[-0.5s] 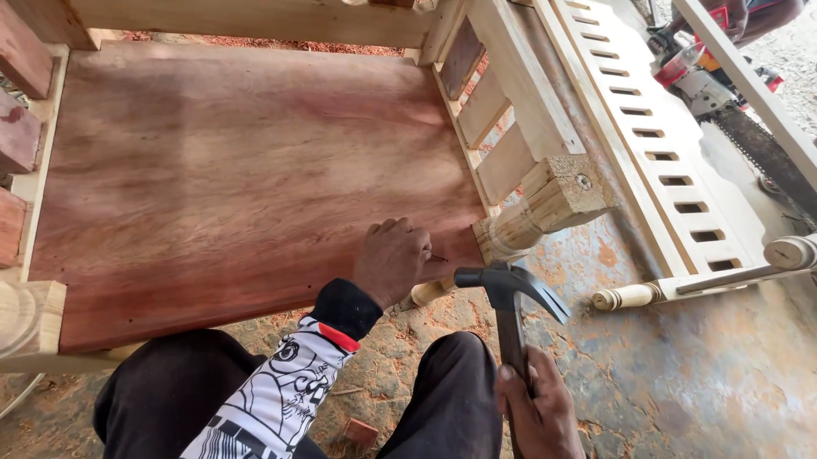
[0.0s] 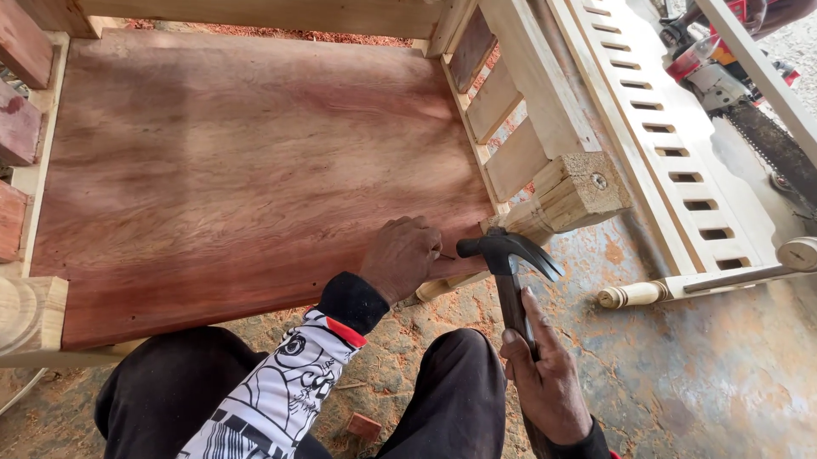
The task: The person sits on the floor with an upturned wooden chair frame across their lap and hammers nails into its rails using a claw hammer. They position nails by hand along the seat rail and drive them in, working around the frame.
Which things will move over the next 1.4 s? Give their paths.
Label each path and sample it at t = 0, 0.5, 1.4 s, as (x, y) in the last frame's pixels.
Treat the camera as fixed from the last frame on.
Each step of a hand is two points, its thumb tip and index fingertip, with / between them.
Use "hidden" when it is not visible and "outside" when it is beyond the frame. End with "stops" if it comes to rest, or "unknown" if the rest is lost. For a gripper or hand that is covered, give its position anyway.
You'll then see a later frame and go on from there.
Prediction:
black claw hammer: (508, 291) (505, 292) (470, 253)
thin metal nail: (447, 258) (446, 263) (395, 275)
left hand: (438, 251)/(430, 252) (432, 255)/(429, 255) (381, 284)/(375, 283)
right hand: (506, 337)/(526, 295) (511, 338)/(524, 292) (463, 288)/(464, 287)

